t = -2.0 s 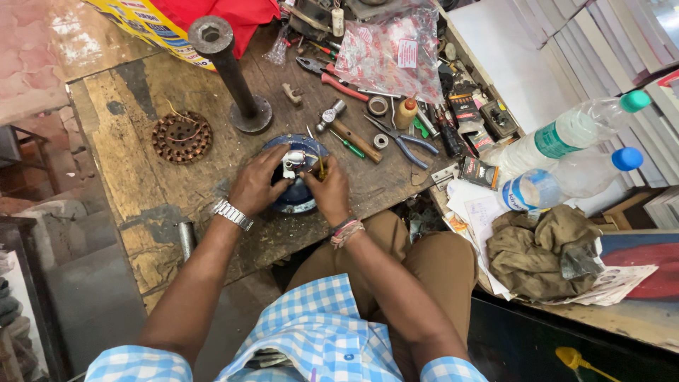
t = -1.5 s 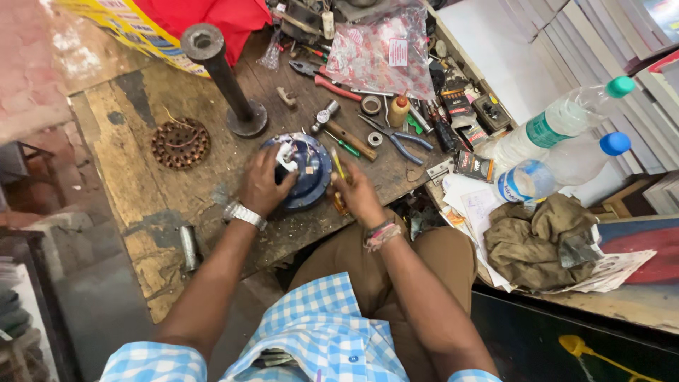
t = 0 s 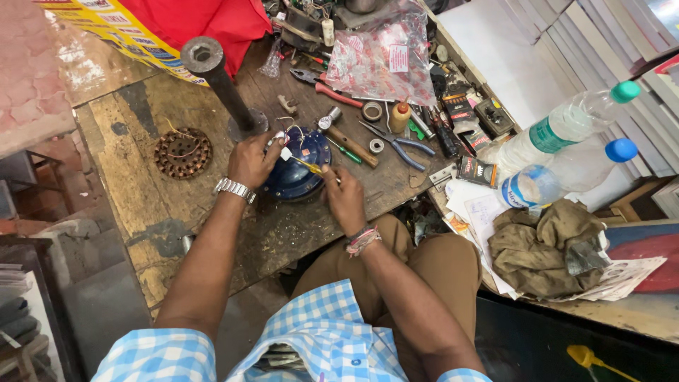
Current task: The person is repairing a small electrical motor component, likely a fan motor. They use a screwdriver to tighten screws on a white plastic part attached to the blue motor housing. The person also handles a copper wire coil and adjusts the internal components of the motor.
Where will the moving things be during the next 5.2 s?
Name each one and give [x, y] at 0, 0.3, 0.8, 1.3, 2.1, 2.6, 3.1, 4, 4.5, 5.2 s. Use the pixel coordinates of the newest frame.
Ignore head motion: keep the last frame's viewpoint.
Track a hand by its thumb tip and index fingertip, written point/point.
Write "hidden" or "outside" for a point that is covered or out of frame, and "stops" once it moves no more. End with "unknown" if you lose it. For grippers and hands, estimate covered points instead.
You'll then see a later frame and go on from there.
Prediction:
right hand: [324, 168]/[325, 175] [317, 179]/[318, 167] [320, 171]/[326, 154] [320, 169]/[319, 159] [320, 163]/[326, 148] [321, 173]/[317, 162] [321, 170]/[321, 159] [319, 174]/[320, 171] [315, 172]/[319, 165] [323, 167]/[327, 154]

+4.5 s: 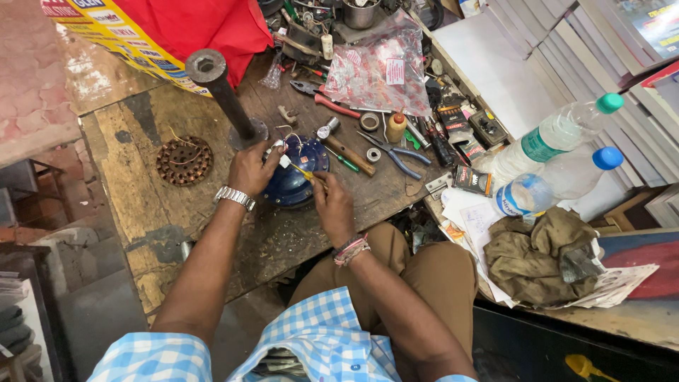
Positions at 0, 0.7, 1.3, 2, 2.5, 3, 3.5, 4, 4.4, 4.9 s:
right hand: [314, 180]/[317, 174] [322, 176]/[326, 164] [317, 173]/[324, 160] [317, 174]/[320, 164] [321, 179]/[324, 166] [321, 174]/[324, 166] [310, 179]/[312, 166] [319, 176]/[323, 160] stops

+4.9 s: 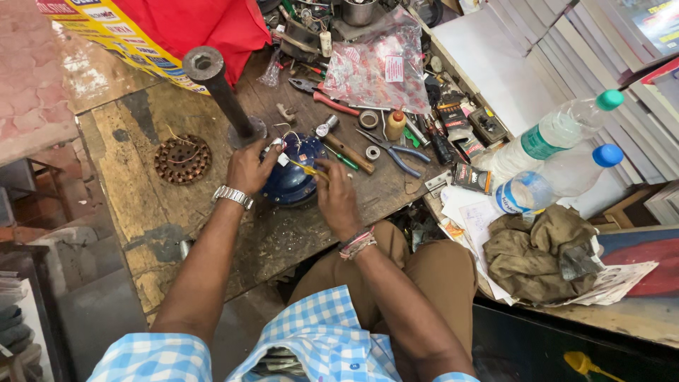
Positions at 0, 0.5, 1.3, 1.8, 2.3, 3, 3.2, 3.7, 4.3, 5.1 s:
small yellow screwdriver: [309, 170] [309, 169] [309, 172] [300, 177] [304, 172] [312, 168] [310, 170] [323, 169] [309, 171] [304, 172]
left hand: [279, 146]/[272, 142] [279, 147]/[272, 141] [279, 147]/[272, 141] [277, 147]/[270, 140] [277, 146]/[269, 142] [281, 146]/[271, 142] [281, 146]/[272, 143] [284, 149]/[278, 141] [286, 167]/[287, 147] [284, 167]/[286, 148]
right hand: [317, 176]/[320, 161] [315, 179]/[313, 168] [319, 172]/[316, 177] [302, 184]/[301, 182] [314, 175]/[320, 158] [314, 175]/[327, 154] [318, 174]/[319, 160] [326, 177]/[327, 163] [306, 179]/[307, 169] [302, 178]/[305, 168]

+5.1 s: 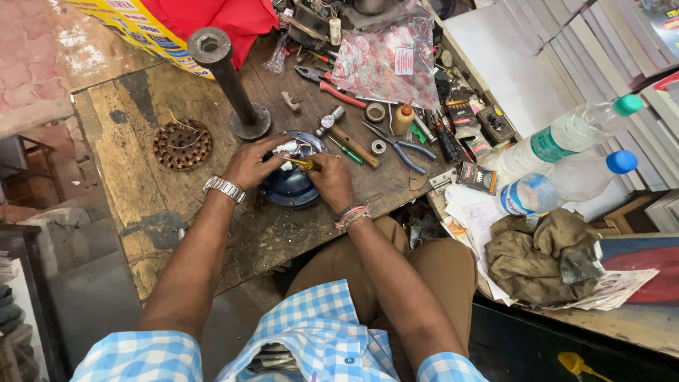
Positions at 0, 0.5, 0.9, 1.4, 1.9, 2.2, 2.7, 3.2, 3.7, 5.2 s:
small yellow screwdriver: [306, 163] [304, 164] [295, 164] [298, 160] [377, 178] [374, 174] [327, 191] [316, 188] stops
left hand: [285, 157]/[288, 137] [287, 158]/[288, 138] [288, 159]/[289, 138] [285, 157]/[288, 136] [294, 158]/[285, 139] [297, 185]/[300, 152] [301, 178]/[305, 154] stops
right hand: [303, 169]/[306, 159] [301, 169]/[303, 159] [304, 171]/[297, 162] [296, 167]/[299, 156] [367, 185]/[375, 166] [365, 184]/[374, 172] [326, 197]/[331, 187] [317, 193]/[321, 186] [315, 191]/[320, 185] [315, 180]/[317, 193]

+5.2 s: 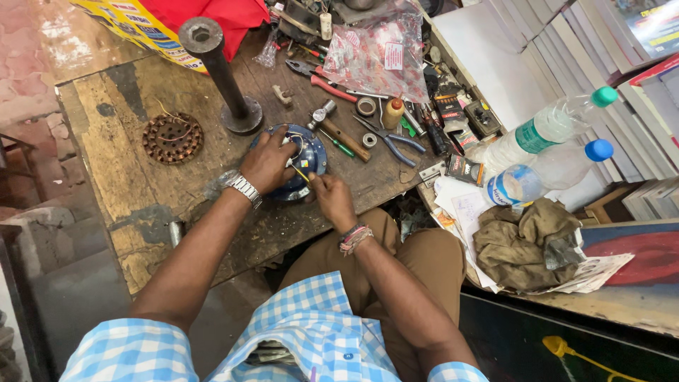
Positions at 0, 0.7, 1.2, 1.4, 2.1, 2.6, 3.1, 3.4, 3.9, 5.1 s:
small yellow screwdriver: [307, 178] [305, 177] [305, 178] [307, 176] [302, 175] [300, 179] [333, 168] [334, 169] [318, 147] [319, 157]
left hand: [291, 173]/[294, 151] [294, 172]/[296, 149] [293, 174]/[295, 149] [295, 173]/[296, 150] [293, 172]/[295, 149] [287, 181]/[292, 150] [286, 146]/[276, 128] [290, 143]/[282, 131] [292, 149]/[286, 142] [300, 170]/[298, 156]
right hand: [306, 175]/[308, 188] [305, 173]/[309, 183] [304, 177]/[315, 177] [307, 175]/[314, 185] [301, 177]/[309, 173] [297, 182]/[299, 178] [321, 172]/[325, 171] [320, 172]/[324, 169] [305, 150]/[306, 131] [304, 164]/[302, 155]

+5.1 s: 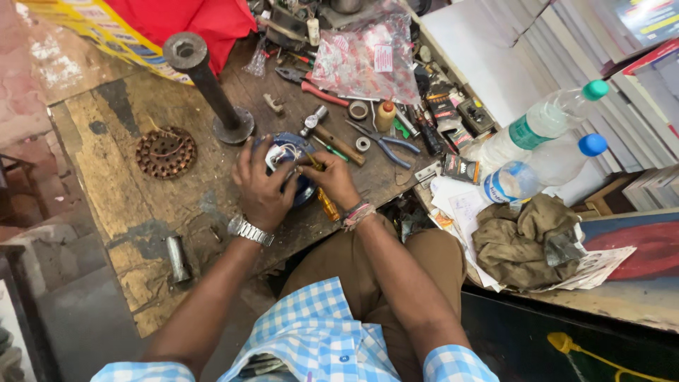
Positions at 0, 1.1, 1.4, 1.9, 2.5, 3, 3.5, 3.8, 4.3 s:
left hand: [296, 176]/[293, 163] [285, 176]/[277, 177] [284, 180]/[282, 169] [285, 174]/[287, 171] [278, 170]/[274, 173] [282, 174]/[288, 177] [279, 178]/[289, 186] [285, 177]/[286, 179] [283, 180]/[295, 188]

